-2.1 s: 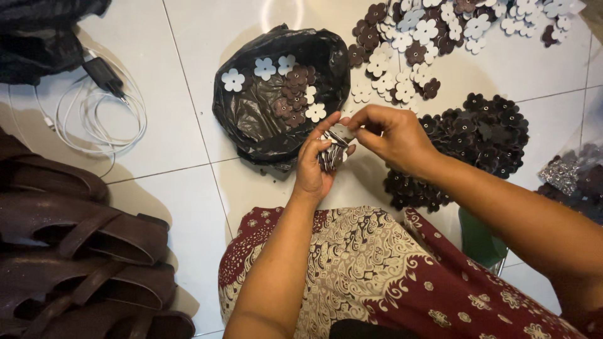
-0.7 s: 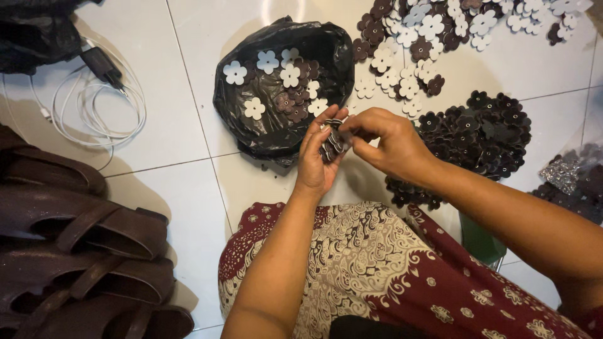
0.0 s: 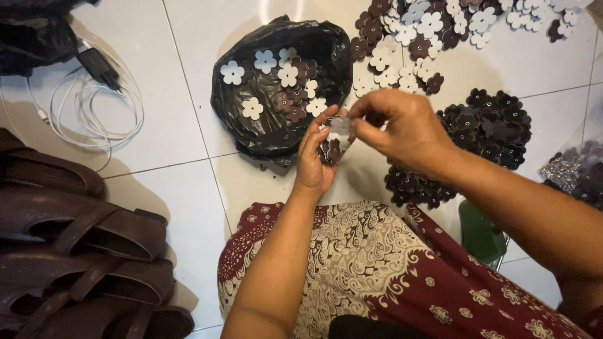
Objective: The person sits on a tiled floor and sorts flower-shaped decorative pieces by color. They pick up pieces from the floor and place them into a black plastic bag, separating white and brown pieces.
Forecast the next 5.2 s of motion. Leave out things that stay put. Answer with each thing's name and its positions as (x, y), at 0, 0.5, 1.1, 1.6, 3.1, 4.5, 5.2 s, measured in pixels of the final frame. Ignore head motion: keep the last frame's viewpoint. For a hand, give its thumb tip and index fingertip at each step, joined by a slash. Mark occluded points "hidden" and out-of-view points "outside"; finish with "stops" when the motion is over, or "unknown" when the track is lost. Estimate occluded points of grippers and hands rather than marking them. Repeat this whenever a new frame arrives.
left hand: (323, 131)/(333, 108) (328, 131)/(343, 109) (323, 128)/(336, 111) (320, 127)/(336, 105) (320, 124)/(337, 107) (309, 119)/(337, 103) (305, 120)/(339, 104)
right hand: (356, 122)/(352, 114) (349, 122)/(347, 113) (338, 157)/(331, 138) (348, 144)/(339, 136) (345, 111)/(350, 91) (353, 120)/(344, 101) (339, 155)/(327, 128)

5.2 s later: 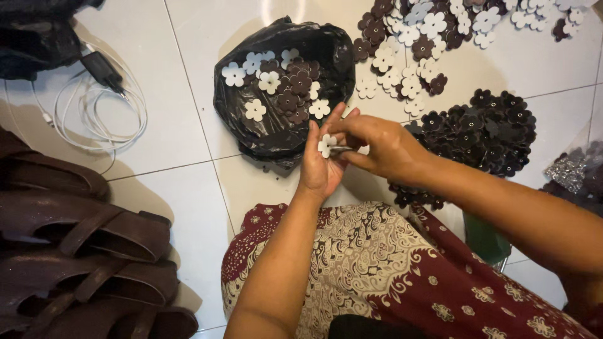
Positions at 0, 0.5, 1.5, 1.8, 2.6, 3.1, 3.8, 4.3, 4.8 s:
handful of brown and white flower pieces: (327, 146) (339, 155) (320, 84) hidden hidden hidden hidden hidden hidden
brown and white flower piece: hidden hidden hidden hidden (433, 86) (412, 76) (313, 67) hidden hidden
white flower piece: (367, 88) (367, 88) (367, 88) (367, 88) (367, 88) (367, 88) (367, 88) (367, 88) (351, 109)
left hand: (307, 121)/(342, 105) (313, 125)/(353, 112) (232, 94)/(232, 72) (193, 136)/(181, 124) (281, 159)/(278, 143) (333, 171)/(331, 145) (258, 103)/(237, 95) (254, 110)/(233, 90) (260, 108)/(233, 89)
right hand: (342, 156)/(330, 130) (348, 164)/(341, 143) (324, 87)/(326, 81) (407, 42)/(406, 24) (427, 94)/(430, 83) (405, 83)/(405, 53) (302, 74)/(296, 45) (363, 100)/(356, 75) (360, 115)/(355, 95)

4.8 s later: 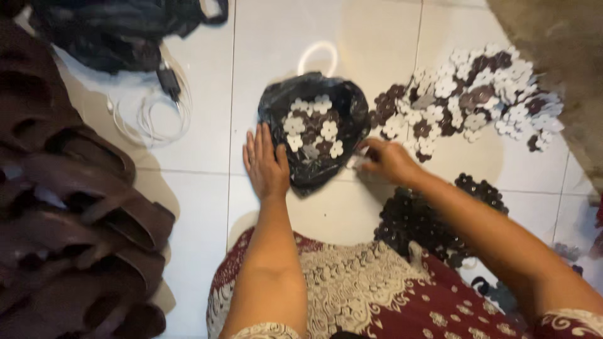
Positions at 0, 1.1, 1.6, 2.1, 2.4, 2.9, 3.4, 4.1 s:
small stack of white flower pieces: hidden hidden (391, 133) (399, 141) (342, 128) hidden hidden hidden
right hand: (363, 169)/(362, 152) (369, 125)/(373, 112) (387, 136)/(401, 122) (395, 141)/(400, 132) (370, 132)/(376, 112) (383, 141)/(393, 130) (387, 157)/(393, 145) (402, 160)/(403, 147)

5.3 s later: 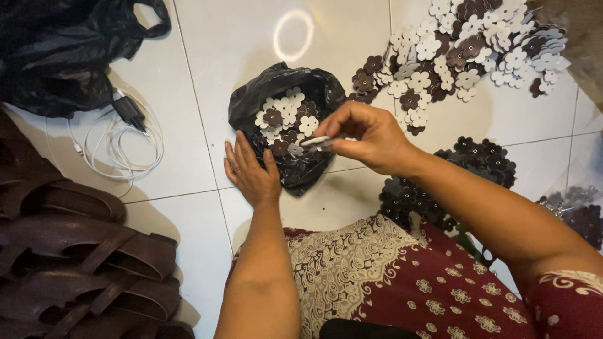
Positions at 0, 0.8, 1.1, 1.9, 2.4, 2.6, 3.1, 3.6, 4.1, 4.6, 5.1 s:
small stack of flower pieces: hidden hidden hidden (419, 119) (396, 113) (338, 125) hidden hidden hidden hidden hidden
brown and white flower pair: hidden hidden hidden hidden hidden hidden (409, 124) (400, 122) (341, 130) hidden hidden
brown and white flower piece: hidden hidden hidden hidden hidden hidden hidden hidden hidden (367, 88) (372, 113)
right hand: (329, 143)/(330, 133) (380, 151)/(385, 135) (378, 137)/(381, 122) (408, 120)/(427, 105) (395, 120)/(404, 111) (364, 135)/(367, 119) (409, 135)/(422, 115) (395, 136)/(397, 111) (334, 145)/(340, 122) (369, 101)/(363, 79) (375, 115)/(382, 110)

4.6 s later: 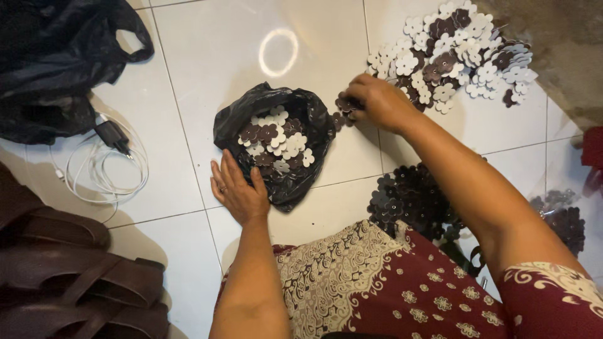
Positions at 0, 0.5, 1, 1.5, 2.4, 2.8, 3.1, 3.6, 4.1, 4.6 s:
brown and white flower piece: (351, 104) (357, 127) (360, 132) hidden hidden hidden hidden hidden hidden hidden
brown flower piece: hidden hidden hidden hidden (384, 94) (300, 136) (287, 151) stops
white flower piece: hidden hidden hidden hidden (358, 131) (358, 131) (359, 129) (354, 93) (314, 112) (287, 125)
right hand: (352, 116)/(345, 95) (359, 129)/(365, 124) (356, 138)/(361, 127) (332, 134)/(331, 116) (371, 89)/(384, 87) (343, 116)/(348, 99) (356, 138)/(366, 120) (348, 97)/(356, 91) (341, 100)/(341, 81) (361, 107)/(338, 99)

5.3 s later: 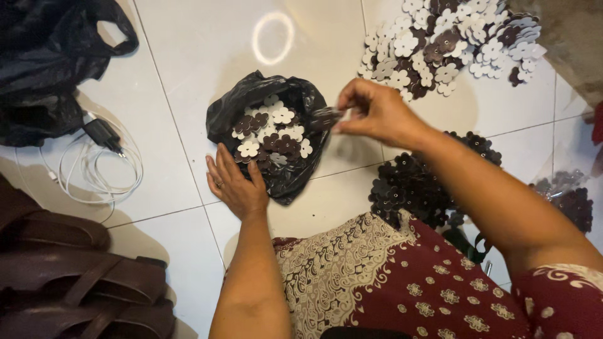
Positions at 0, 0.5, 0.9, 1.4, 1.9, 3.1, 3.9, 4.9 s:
small stack of brown flower pieces: (325, 118) (278, 126) (278, 126) hidden hidden hidden hidden hidden
brown and white flower pair: hidden (393, 70) (356, 96) (277, 112) (278, 115) hidden hidden hidden
white flower piece: hidden hidden hidden hidden (402, 75) (283, 118) stops
small stack of white flower pieces: hidden hidden hidden hidden (364, 85) (363, 82) (358, 79) (359, 101)
right hand: (341, 132)/(344, 115) (378, 77)/(389, 59) (356, 99)/(360, 94) (345, 102)/(344, 86) (405, 77)/(411, 71) (364, 95)/(363, 71) (363, 89)/(364, 66) (358, 114)/(366, 93)

